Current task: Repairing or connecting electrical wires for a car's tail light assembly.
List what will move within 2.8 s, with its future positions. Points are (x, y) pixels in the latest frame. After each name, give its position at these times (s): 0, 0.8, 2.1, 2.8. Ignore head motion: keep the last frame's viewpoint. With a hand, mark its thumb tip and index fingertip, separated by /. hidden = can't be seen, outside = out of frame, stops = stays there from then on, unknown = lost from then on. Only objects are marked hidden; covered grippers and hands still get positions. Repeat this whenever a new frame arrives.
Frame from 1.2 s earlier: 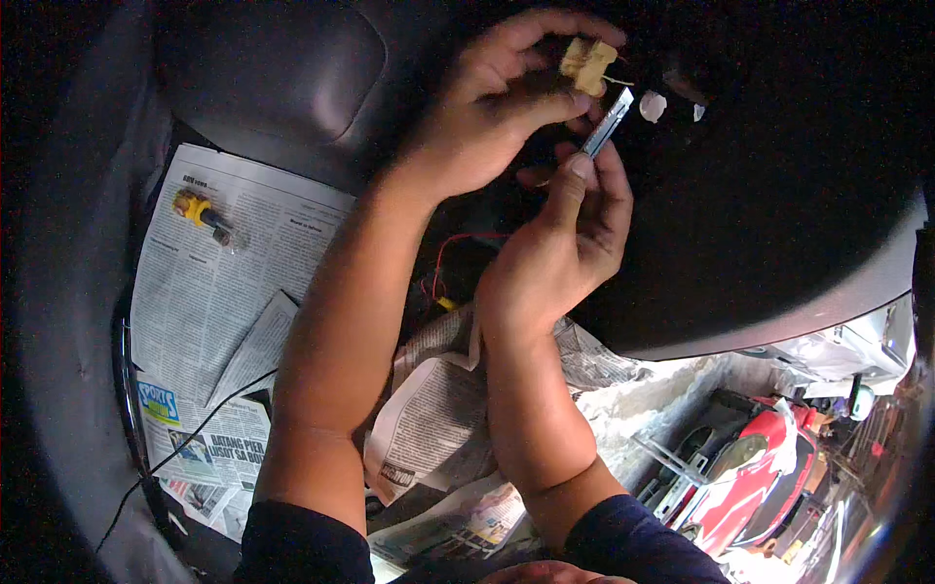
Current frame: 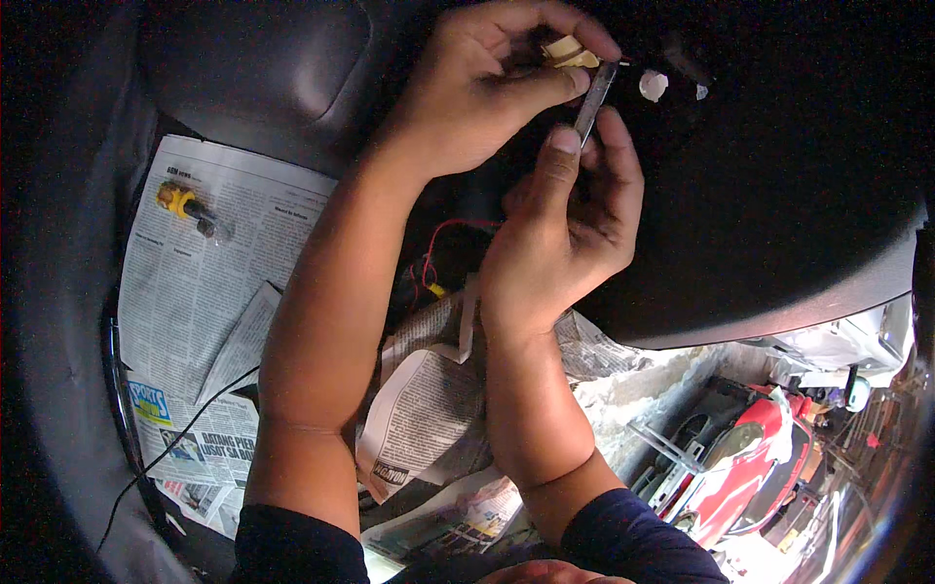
utility knife with green handle: (590, 111) (587, 117) (607, 134) (595, 141)
cream plastic bulb socket with wires: (570, 53) (568, 55) (571, 45) (569, 73)
left hand: (590, 76)/(606, 54) (589, 77)/(608, 59) (586, 68)/(595, 41) (588, 99)/(601, 77)
right hand: (560, 137)/(599, 120) (555, 136)/(600, 116) (581, 162)/(601, 132) (565, 158)/(585, 127)

